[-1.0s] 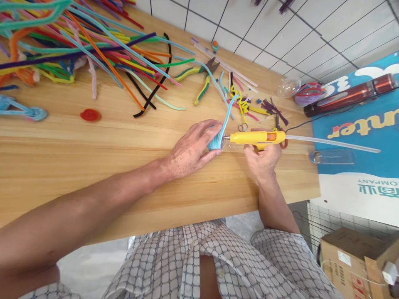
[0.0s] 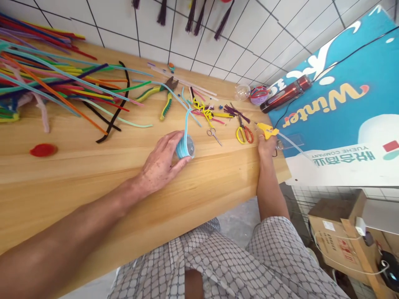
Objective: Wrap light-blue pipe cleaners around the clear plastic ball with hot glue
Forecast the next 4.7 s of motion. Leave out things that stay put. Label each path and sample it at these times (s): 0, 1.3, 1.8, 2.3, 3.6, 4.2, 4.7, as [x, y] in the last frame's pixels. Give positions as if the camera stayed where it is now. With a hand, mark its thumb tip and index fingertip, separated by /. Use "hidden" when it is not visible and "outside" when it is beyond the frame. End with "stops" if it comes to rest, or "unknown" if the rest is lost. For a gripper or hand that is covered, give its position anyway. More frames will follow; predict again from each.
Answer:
right hand: [262, 135]/[267, 134] [183, 139]/[187, 134] [184, 139]/[191, 135] [184, 139]/[190, 136] [181, 145]/[188, 141] stops

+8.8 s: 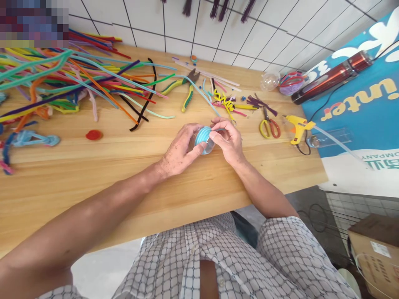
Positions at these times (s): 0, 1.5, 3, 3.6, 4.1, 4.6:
yellow hot glue gun: [300, 125] [300, 125] [304, 125] [299, 121] [246, 117] [234, 123]
left hand: [206, 146]/[205, 129] [207, 148]/[208, 129] [203, 144]/[201, 123] [205, 145]/[204, 127] [201, 140]/[202, 121] [199, 140]/[202, 119]
right hand: [209, 133]/[211, 132] [210, 134]/[212, 133] [284, 133]/[289, 131] [294, 122]/[294, 123] [230, 126]/[238, 118] [226, 130]/[230, 118]

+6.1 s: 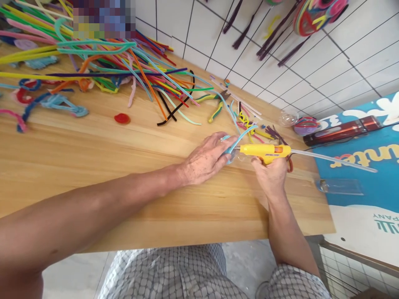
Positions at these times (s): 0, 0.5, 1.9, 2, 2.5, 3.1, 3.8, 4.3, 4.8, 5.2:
yellow hot glue gun: [267, 151] [268, 152] [269, 153] [269, 153] [269, 153] [270, 153] [339, 153] [324, 159] [313, 164] [313, 164]
right hand: [253, 158]/[255, 157] [253, 158]/[254, 156] [255, 159]/[257, 158] [255, 159]/[257, 158] [256, 160]/[258, 157] [256, 159]/[259, 157] [315, 152]/[318, 151] unknown

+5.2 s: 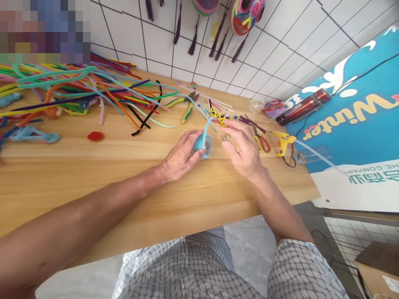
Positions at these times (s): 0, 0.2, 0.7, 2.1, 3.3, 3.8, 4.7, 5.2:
left hand: [204, 151]/[205, 133] [205, 152]/[207, 134] [204, 152]/[209, 134] [201, 153]/[204, 138] [201, 151]/[203, 136] [200, 151]/[204, 142] [198, 143]/[198, 144] [195, 142]/[196, 138]
right hand: [224, 142]/[218, 129] [210, 142]/[201, 130] [211, 143]/[205, 134] [205, 151]/[202, 138] [204, 153]/[201, 138] [204, 154]/[201, 137] [200, 156]/[197, 140] [200, 156]/[196, 140]

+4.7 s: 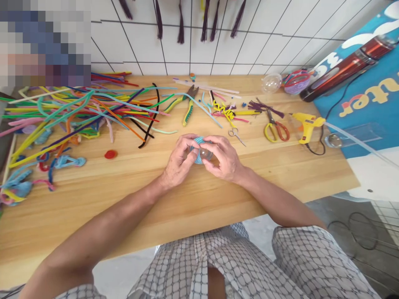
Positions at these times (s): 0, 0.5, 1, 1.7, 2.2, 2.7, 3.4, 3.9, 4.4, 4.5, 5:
left hand: [198, 150]/[199, 149] [195, 150]/[197, 143] [195, 149]/[197, 141] [199, 151]/[198, 140] [201, 154]/[198, 139] [201, 154]/[197, 137] [202, 154]/[199, 138] [199, 149]/[199, 140] [200, 149]/[196, 139] stops

